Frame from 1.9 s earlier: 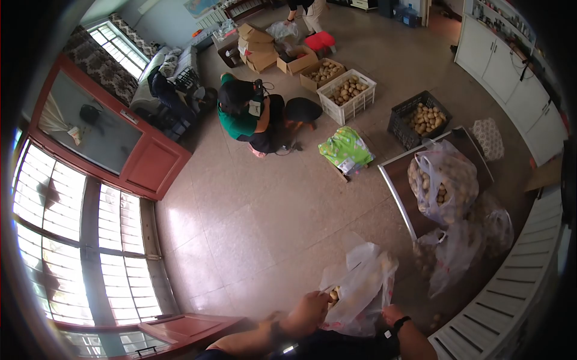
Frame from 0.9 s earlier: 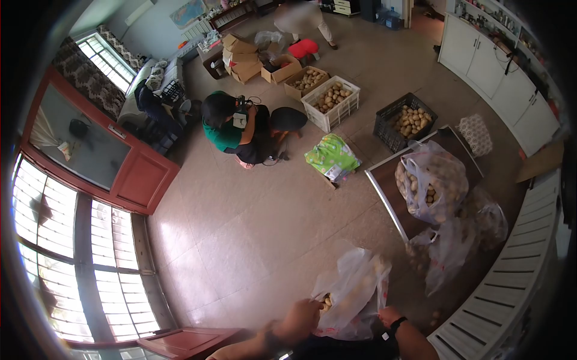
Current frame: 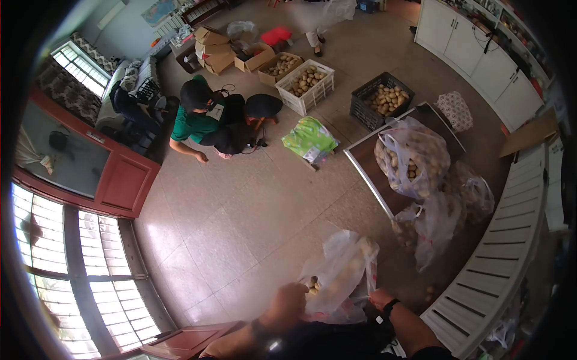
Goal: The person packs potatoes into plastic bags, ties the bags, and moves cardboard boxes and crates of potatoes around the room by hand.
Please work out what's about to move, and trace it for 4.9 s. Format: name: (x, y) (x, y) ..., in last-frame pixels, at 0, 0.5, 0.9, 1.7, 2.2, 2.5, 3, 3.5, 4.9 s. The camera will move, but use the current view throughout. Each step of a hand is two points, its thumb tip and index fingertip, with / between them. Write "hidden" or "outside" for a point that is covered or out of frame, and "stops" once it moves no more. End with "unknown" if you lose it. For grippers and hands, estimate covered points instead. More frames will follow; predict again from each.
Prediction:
translucent plastic bag of potatoes: (341, 274) (337, 276) (335, 275) (322, 276) (294, 290) (277, 302) (253, 294) (274, 246) (281, 216)
left hand: (310, 301)/(308, 296) (299, 293)/(300, 296) (296, 293)/(296, 296) (277, 291)/(278, 294) (226, 309)/(232, 314) (195, 328)/(202, 333) (175, 307)/(180, 312) (223, 268)/(229, 270) (292, 220)/(291, 218)
right hand: (369, 292)/(370, 298) (367, 292)/(368, 298) (365, 291)/(366, 298) (361, 288)/(362, 294) (352, 285)/(356, 292) (344, 283)/(349, 290) (322, 264)/(330, 269) (317, 224)/(323, 227) (308, 224)/(312, 227)

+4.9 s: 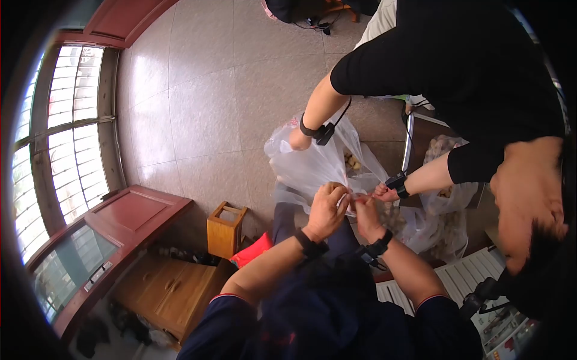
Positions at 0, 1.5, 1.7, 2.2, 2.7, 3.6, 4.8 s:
translucent plastic bag of potatoes: (329, 169) (358, 170) (366, 170) (372, 178) (346, 150) (366, 155) (358, 177)
clear outer plastic bag with red print: hidden (343, 202) (350, 193) (309, 164) (339, 147) (360, 153) (353, 174)
left hand: (345, 196)/(347, 192) (311, 165)/(305, 159) (297, 144)/(293, 145) (293, 216)/(292, 209) (364, 185)/(366, 166) (364, 192)/(364, 175) (357, 242)/(359, 239)
right hand: (351, 197)/(353, 206) (416, 193)/(416, 208) (426, 189)/(425, 205) (443, 168)/(444, 182) (378, 190)/(381, 181) (363, 186)/(363, 186) (358, 217)/(353, 219)

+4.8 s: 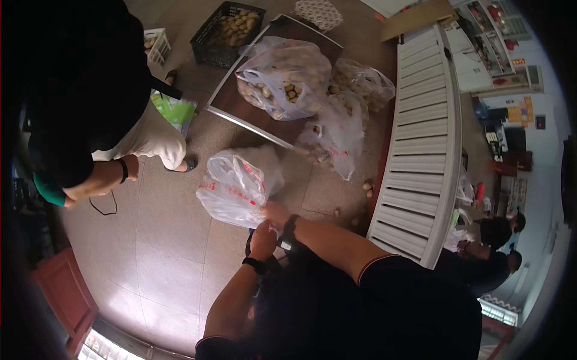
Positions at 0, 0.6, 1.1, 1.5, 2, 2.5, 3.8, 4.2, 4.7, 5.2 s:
translucent plastic bag of potatoes: (242, 184) (302, 199) (357, 178) (359, 183) (343, 183) (336, 183) stops
clear outer plastic bag with red print: (234, 191) (299, 205) (359, 181) (360, 185) (345, 186) (338, 185) stops
left hand: (272, 229)/(273, 224) (256, 261)/(257, 258) (281, 258)/(279, 255) (289, 245)/(287, 244) (290, 236)/(287, 237) (272, 228)/(272, 228) (205, 184)/(209, 188) (194, 129)/(195, 132) (159, 190)/(158, 196) (137, 121)/(137, 127)
right hand: (259, 211)/(260, 216) (339, 207)/(341, 207) (394, 194)/(393, 190) (399, 195)/(399, 196) (370, 191)/(371, 193) (364, 189)/(364, 186) (328, 158)/(332, 168) (318, 172)/(313, 173) (313, 173)/(303, 184) (301, 154)/(296, 165)

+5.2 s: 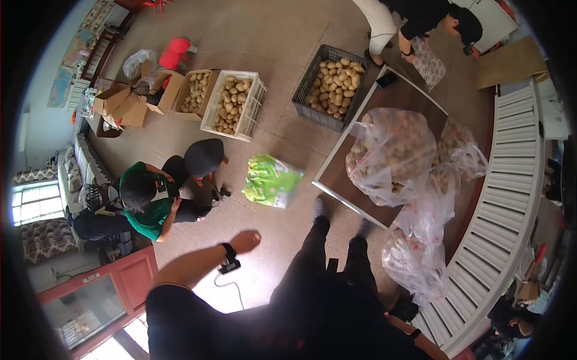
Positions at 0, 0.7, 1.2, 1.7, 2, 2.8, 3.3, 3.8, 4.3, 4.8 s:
small stool with green cover: (271, 181) (275, 181) (260, 190) (248, 195) stops
black plastic crate of potatoes: (332, 88) (332, 88) (332, 88) (330, 89) (328, 91) (295, 114) (299, 118) stops
wooden stool with patterned cushion: hidden hidden hidden hidden hidden (430, 182) (420, 145) (418, 127) (410, 190) (387, 240)
left hand: (258, 239)/(258, 241) (289, 170)/(291, 164) (275, 178)/(276, 176) (320, 117)/(316, 111) (322, 118)/(316, 115) (285, 149)/(283, 144) (314, 149)/(310, 140) (412, 122)/(413, 122) (394, 201)/(397, 185) (375, 255)/(378, 236)
right hand: (388, 300)/(382, 300) (394, 215)/(392, 215) (399, 209)/(397, 208) (401, 208)/(400, 207) (400, 210)/(400, 209) (401, 217)/(400, 218) (447, 188)/(440, 179) (434, 161)/(433, 155) (402, 235)/(401, 225) (380, 289)/(379, 277)

